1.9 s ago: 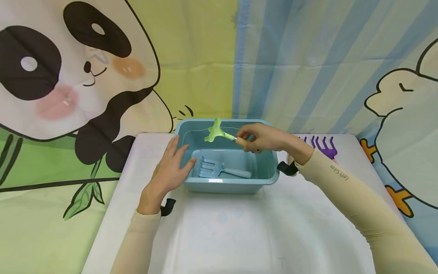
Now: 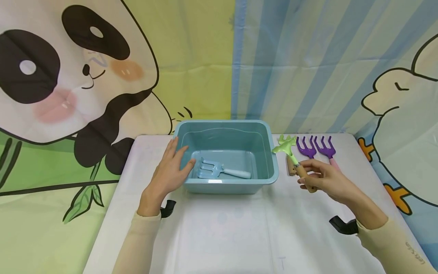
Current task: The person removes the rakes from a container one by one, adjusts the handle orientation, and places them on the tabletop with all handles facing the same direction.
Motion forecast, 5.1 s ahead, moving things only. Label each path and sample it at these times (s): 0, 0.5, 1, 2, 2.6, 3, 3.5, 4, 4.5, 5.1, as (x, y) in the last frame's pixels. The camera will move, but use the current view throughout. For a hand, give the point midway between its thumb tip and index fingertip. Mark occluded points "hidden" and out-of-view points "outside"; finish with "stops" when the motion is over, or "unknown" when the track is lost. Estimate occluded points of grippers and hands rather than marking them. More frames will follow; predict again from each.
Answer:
green rake with wooden handle: (295, 162) (304, 182) (304, 193) (300, 195) (291, 199) stops
right hand: (298, 174) (303, 192) (301, 202) (299, 205) (305, 177) (281, 150) (240, 139) (218, 148) (222, 163) (228, 175)

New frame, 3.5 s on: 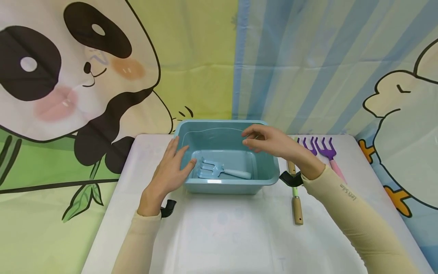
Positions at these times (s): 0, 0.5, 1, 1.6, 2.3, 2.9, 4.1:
light blue rake: (224, 170) (224, 170) (224, 170) (224, 171) (224, 169) (224, 166) (237, 143)
right hand: (242, 140) (219, 148) (223, 163) (229, 175) (225, 172) (226, 170) (246, 149)

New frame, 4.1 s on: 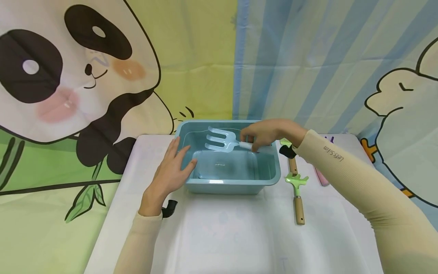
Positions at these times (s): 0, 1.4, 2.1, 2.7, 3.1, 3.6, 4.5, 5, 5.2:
light blue rake: (237, 143) (319, 176) (336, 205) (334, 215) (333, 212) (331, 209) (326, 212) stops
right hand: (247, 149) (319, 183) (333, 212) (332, 223) (330, 220) (328, 218) (322, 186) (282, 144) (258, 138)

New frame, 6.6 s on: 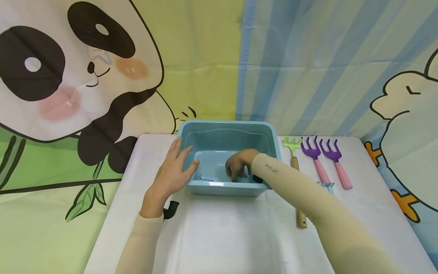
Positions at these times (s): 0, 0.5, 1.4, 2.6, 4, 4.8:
light blue rake: hidden (224, 181) (225, 181) (223, 157) (300, 152) (353, 180)
right hand: (229, 180) (232, 185) (229, 184) (225, 161) (302, 160) (354, 187)

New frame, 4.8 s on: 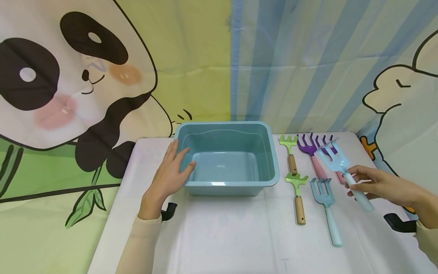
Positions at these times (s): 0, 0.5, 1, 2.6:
light blue rake: (347, 175) (359, 200) (361, 212) hidden
right hand: (348, 182) (358, 207) (361, 221) unknown

